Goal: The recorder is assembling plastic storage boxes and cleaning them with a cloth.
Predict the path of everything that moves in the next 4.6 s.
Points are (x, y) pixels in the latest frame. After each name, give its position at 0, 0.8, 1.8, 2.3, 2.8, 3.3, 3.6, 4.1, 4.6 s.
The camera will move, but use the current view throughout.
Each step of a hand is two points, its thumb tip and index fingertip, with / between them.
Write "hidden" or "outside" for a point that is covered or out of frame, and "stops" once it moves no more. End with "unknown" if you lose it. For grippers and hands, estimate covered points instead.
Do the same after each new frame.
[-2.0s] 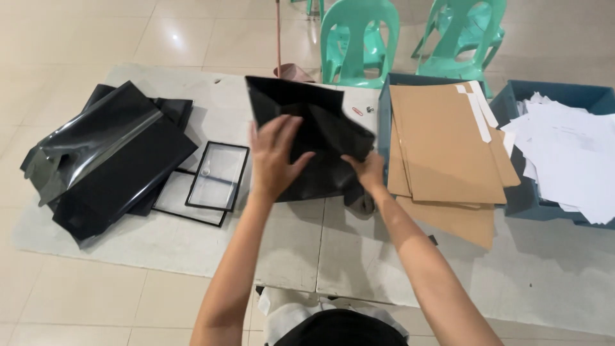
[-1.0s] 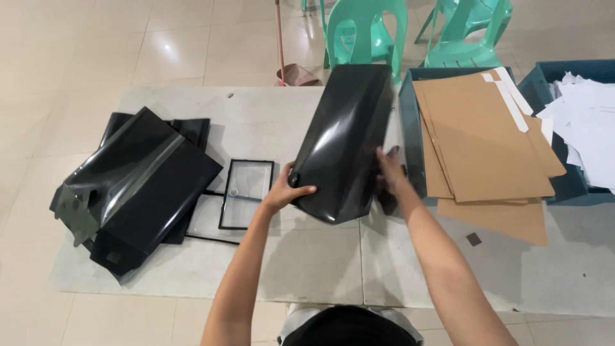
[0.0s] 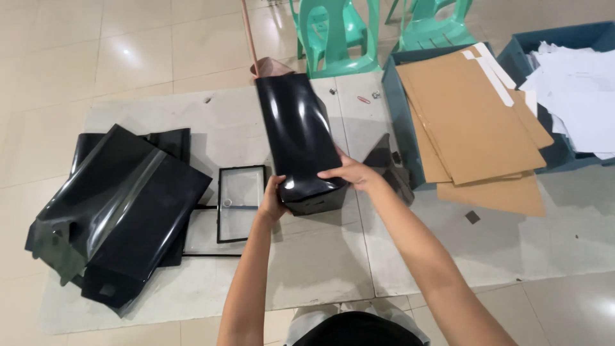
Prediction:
black plastic box body: (301, 142) (302, 139) (327, 142) (334, 152) (327, 155) (340, 149) (334, 145) (334, 159) (362, 155)
left hand: (281, 175)/(296, 179) (289, 167)/(291, 163) (313, 180)/(307, 168) (313, 204)/(307, 189) (311, 201)/(304, 189) (339, 234)/(285, 192) (340, 197)/(285, 179) (299, 177)/(280, 168) (310, 179)/(300, 171)
right hand: (320, 177)/(322, 141) (332, 146)/(332, 138) (347, 184)/(350, 172) (354, 195)/(367, 191) (352, 203)/(369, 199) (366, 156)/(391, 99) (353, 168)/(357, 132) (357, 175)/(366, 163) (374, 165)/(381, 169)

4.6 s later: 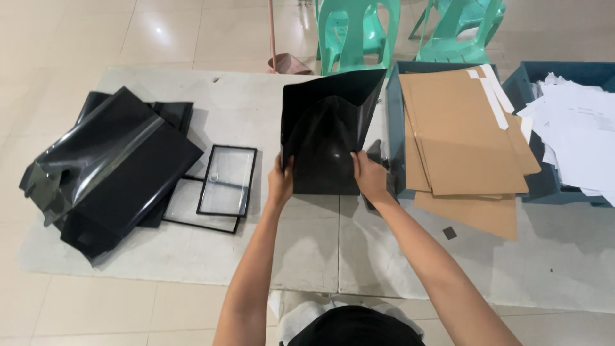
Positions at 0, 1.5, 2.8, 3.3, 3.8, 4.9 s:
black plastic box body: (329, 133) (295, 119) stops
clear lid with black frame: (227, 181) (223, 157) (323, 205) (324, 219) (310, 163) (416, 214)
dark grey cloth: (377, 160) (366, 176) (332, 198) (332, 193) (288, 241) (395, 246)
left hand: (290, 160)/(284, 152) (216, 176)/(209, 169) (320, 242)/(306, 207) (312, 248)/(315, 214) (292, 199)/(294, 163) (364, 185)/(380, 166)
right hand: (352, 155)/(359, 160) (368, 195)/(383, 177) (324, 169)/(334, 140) (343, 164)/(358, 142) (304, 212)/(316, 191) (382, 228)/(387, 198)

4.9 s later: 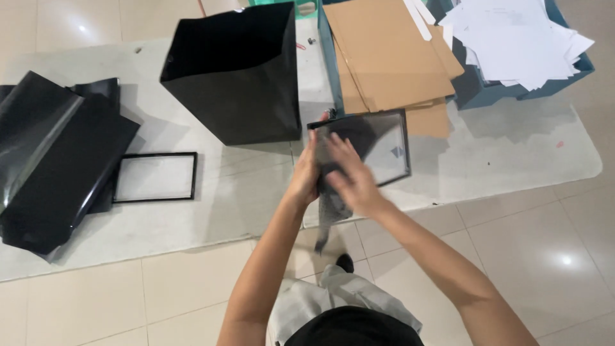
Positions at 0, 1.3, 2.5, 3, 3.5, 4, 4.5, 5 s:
clear lid with black frame: (363, 152) (299, 145) (343, 124) (339, 138) (322, 141) (304, 139) (306, 144) (210, 86)
dark grey cloth: (336, 173) (320, 119) (370, 164) (336, 141) (332, 130) (328, 112) (341, 138) (315, 156)
left hand: (309, 132)/(324, 115) (278, 152)/(279, 126) (303, 119)/(321, 112) (316, 147)/(315, 116) (316, 166)/(316, 126) (306, 169)/(308, 124) (299, 166)/(305, 120) (189, 108)/(172, 92)
right hand: (333, 171)/(334, 143) (329, 117)/(332, 88) (365, 181)/(377, 164) (324, 142)/(325, 117) (320, 125)/(334, 106) (309, 112)/(326, 92) (348, 118)/(363, 108) (295, 142)/(297, 125)

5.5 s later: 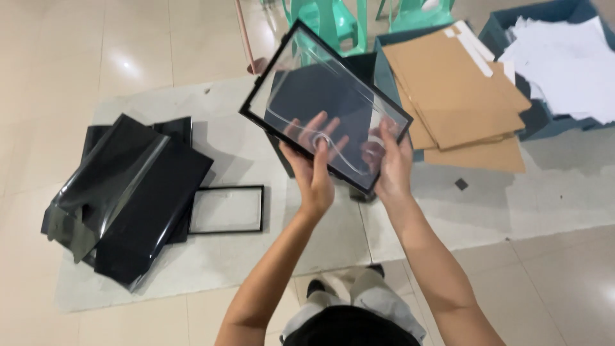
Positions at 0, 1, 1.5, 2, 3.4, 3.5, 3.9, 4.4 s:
black plastic box body: (317, 111) (308, 108) (322, 108) (328, 119) (338, 124) (338, 123) (340, 125) (335, 118)
clear lid with black frame: (325, 106) (357, 97) (361, 113) (363, 99) (368, 94) stops
left hand: (322, 144)/(297, 121) (295, 144)/(259, 83) (300, 157)/(266, 91) (305, 131)/(292, 91) (309, 122)/(292, 95) (310, 122)/(293, 96) (308, 121)/(290, 94) (293, 107)/(284, 86)
right hand: (386, 124)/(382, 120) (377, 76)/(374, 79) (381, 72)/(379, 66) (386, 66)/(387, 67) (380, 58)/(382, 61) (381, 60)/(382, 63) (375, 59)/(378, 63) (374, 59)/(383, 48)

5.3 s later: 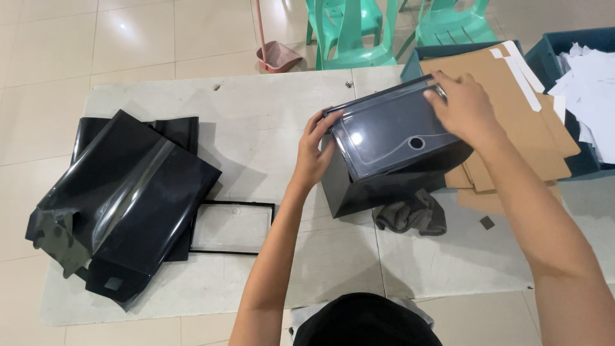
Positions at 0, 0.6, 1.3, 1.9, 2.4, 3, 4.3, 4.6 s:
black plastic box body: (386, 165) (388, 164) (389, 154) (391, 156) (388, 153) (391, 154) (391, 165) (390, 166)
clear lid with black frame: (402, 127) (401, 125) (409, 93) (415, 97) (421, 88) (413, 87) (404, 116) (404, 117)
left hand: (334, 143)/(342, 111) (331, 138)/(338, 109) (334, 126)/(317, 102) (332, 123)/(326, 103) (333, 121)/(327, 102) (333, 121)/(324, 101) (350, 170)/(333, 146) (346, 169)/(332, 145)
right hand: (425, 95)/(436, 72) (413, 169)/(391, 138) (413, 101)/(401, 86) (423, 109)/(407, 95) (431, 100)/(418, 82) (419, 101)/(402, 89) (411, 146)/(391, 130) (419, 143)/(392, 129)

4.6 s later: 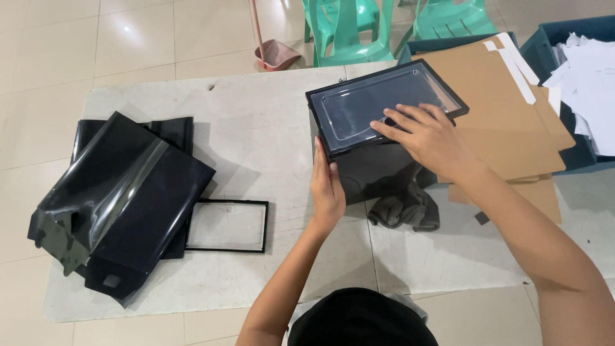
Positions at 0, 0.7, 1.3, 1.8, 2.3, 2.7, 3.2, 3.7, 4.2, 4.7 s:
black plastic box body: (373, 159) (376, 159) (378, 152) (379, 156) (392, 152) stops
left hand: (331, 163)/(316, 139) (329, 161)/(330, 137) (325, 156)/(325, 134) (325, 161)/(325, 138) (379, 158)/(359, 126) (388, 153)/(375, 122) (397, 154)/(388, 126) (400, 155)/(406, 129) stops
right hand: (402, 135)/(374, 122) (400, 150)/(378, 129) (418, 169)/(460, 143) (416, 167)/(437, 133) (424, 157)/(436, 139) (429, 156)/(430, 152) (435, 154)/(437, 143) (436, 155)/(443, 137) (439, 154)/(444, 147) (436, 153)/(444, 137)

